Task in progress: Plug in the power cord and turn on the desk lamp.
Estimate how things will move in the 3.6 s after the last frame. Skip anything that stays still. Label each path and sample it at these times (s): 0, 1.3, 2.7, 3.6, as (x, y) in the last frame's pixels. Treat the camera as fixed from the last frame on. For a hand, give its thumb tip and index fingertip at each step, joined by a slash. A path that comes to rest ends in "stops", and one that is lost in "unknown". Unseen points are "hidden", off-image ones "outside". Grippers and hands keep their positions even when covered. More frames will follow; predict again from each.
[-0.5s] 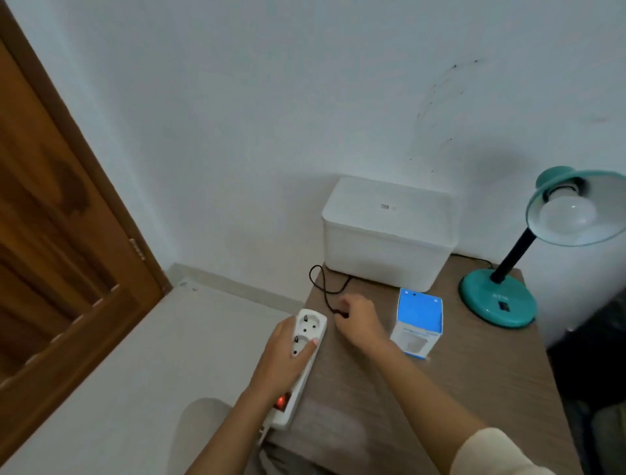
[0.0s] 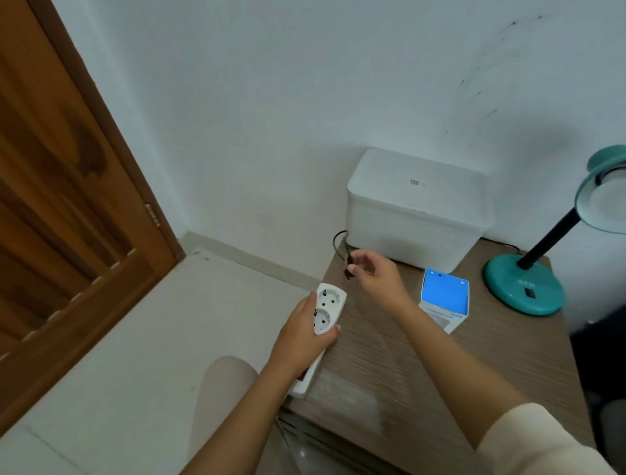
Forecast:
black power plug with cord: (349, 264) (326, 298) (336, 294) (336, 294)
left hand: (341, 321)/(319, 285) (340, 321)/(316, 285) (514, 281)/(488, 258) (513, 285)/(492, 261)
right hand: (350, 267)/(346, 258) (331, 298)/(327, 290) (540, 287)/(568, 284) (540, 288)/(569, 282)

